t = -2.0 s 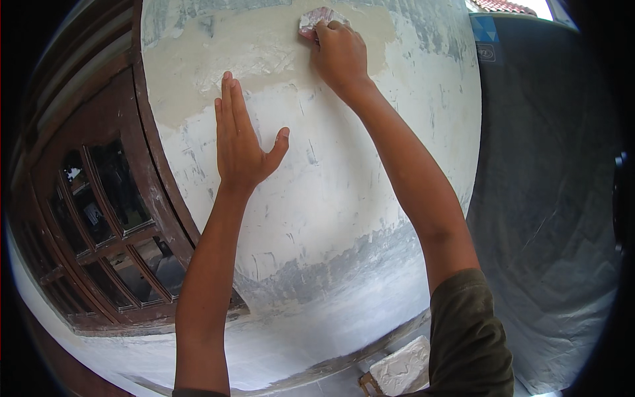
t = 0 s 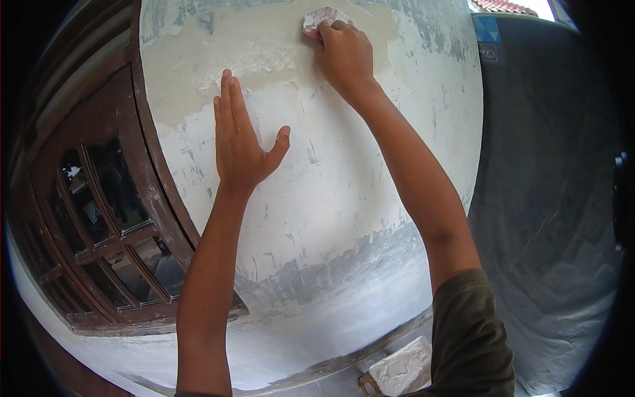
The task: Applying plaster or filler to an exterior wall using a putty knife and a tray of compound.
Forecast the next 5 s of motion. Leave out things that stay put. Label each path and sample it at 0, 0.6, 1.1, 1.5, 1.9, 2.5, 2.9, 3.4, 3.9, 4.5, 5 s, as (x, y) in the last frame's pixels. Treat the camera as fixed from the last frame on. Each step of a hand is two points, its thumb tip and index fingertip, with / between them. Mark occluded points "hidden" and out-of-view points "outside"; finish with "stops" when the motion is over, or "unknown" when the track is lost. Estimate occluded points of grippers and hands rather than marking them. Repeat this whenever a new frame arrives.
red plastic putty scraper: (323, 24) (356, 11) (354, 13) (365, 10) (287, 48) (388, 27) (404, 68) (461, 164) (456, 278) (432, 357) (420, 381)
right hand: (329, 39)/(328, 32) (358, 26)/(358, 20) (353, 30)/(352, 20) (365, 22)/(366, 16) (298, 63)/(291, 49) (388, 36)/(386, 33) (412, 74)/(405, 73) (466, 176)/(463, 177) (460, 286)/(456, 284) (436, 361)/(434, 361) (427, 385)/(423, 382)

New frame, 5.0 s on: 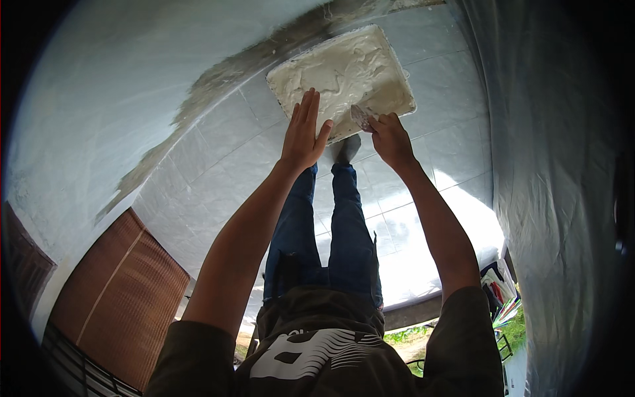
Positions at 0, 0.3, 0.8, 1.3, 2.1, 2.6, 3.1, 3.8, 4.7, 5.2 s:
red plastic putty scraper: (363, 118) (373, 128) (374, 150) (397, 132) (329, 93) (313, 84) (302, 84) (353, 57) (295, 78) (374, 65)
right hand: (374, 131)/(368, 122) (375, 139)/(374, 133) (376, 162)/(376, 159) (397, 140)/(395, 139) (329, 98)/(327, 99) (308, 90)/(312, 97) (301, 90)/(305, 96) (350, 64)/(355, 62) (304, 88)/(306, 84) (365, 67)/(372, 64)

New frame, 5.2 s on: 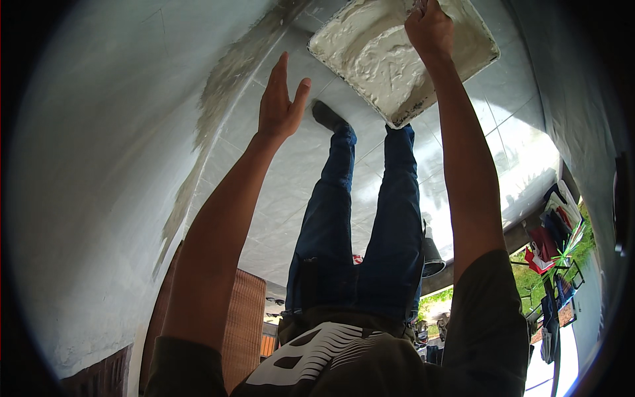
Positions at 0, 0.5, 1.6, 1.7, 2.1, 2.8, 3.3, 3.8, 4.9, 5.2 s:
red plastic putty scraper: (419, 6) (346, 37) (329, 41) (328, 46) (333, 38) (386, 30) (336, 44) (364, 42) (379, 23) (367, 24)
left hand: (304, 83)/(277, 56) (301, 88)/(276, 61) (307, 90)/(281, 63) (306, 90)/(279, 63) (303, 93)/(277, 67) (306, 94)/(279, 66) (306, 92)/(279, 65) (305, 96)/(277, 69) stops
right hand: (408, 10)/(414, 5) (343, 44)/(349, 49) (347, 57)/(343, 51) (348, 58)/(344, 51) (347, 47)/(346, 43) (393, 41)/(394, 41) (346, 55)/(347, 52) (371, 50)/(376, 53) (375, 27)/(378, 33) (364, 26)/(364, 29)

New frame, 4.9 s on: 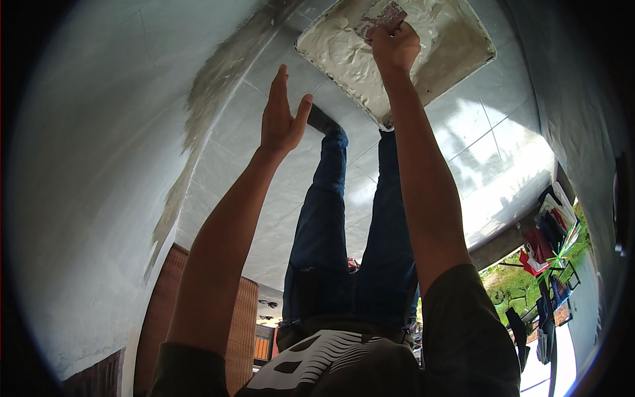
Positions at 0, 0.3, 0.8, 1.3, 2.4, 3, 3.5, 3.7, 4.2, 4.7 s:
red plastic putty scraper: (382, 21) (370, 22) (369, 24) (382, 27) (377, 13) (450, 20) (523, 32) (545, 36) hidden hidden
left hand: (311, 96)/(282, 65) (307, 95)/(277, 65) (306, 96)/(276, 66) (307, 95)/(277, 65) (325, 105)/(288, 77) (350, 71)/(297, 29) (515, 105)/outside unknown
right hand: (379, 25)/(381, 31) (367, 24)/(367, 27) (365, 27)/(362, 28) (381, 30)/(379, 30) (373, 16)/(376, 14) (456, 35)/(449, 23) (528, 49)/(519, 32) (555, 58)/(544, 38) unknown

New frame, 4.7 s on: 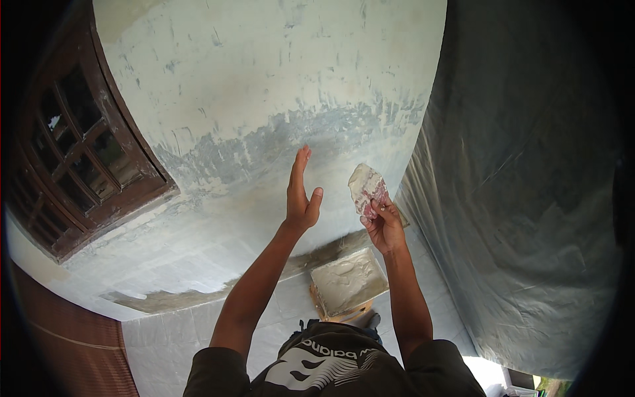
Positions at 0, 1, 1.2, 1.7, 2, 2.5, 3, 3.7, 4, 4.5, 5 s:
red plastic putty scraper: (368, 192) outside outside outside outside outside outside outside outside outside outside
left hand: (322, 185)/(300, 148) (300, 4)/outside (298, 1)/outside (297, 10)/outside unknown
right hand: (375, 200)/(373, 189) outside outside outside outside outside outside (325, 1)/outside outside (325, 1)/outside outside

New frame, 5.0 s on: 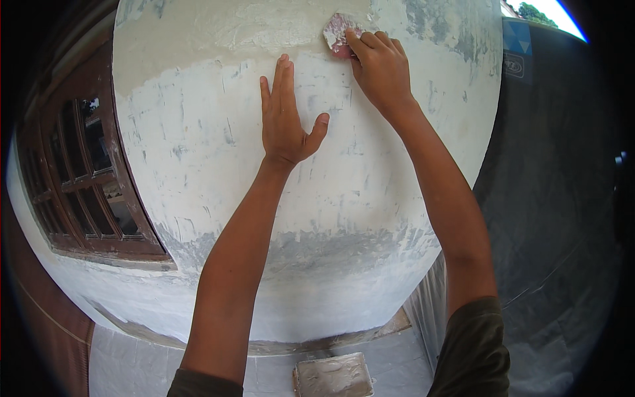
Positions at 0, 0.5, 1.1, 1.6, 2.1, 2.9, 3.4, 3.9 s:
red plastic putty scraper: (343, 36) (341, 95) (330, 81) (336, 21) (329, 99) (350, 88) (331, 26) (366, 91)
right hand: (356, 53)/(348, 34) (349, 115)/(343, 88) (342, 99)/(333, 79) (349, 44)/(340, 22) (344, 112)/(334, 92) (360, 108)/(349, 84) (345, 43)/(336, 22) (369, 109)/(361, 83)

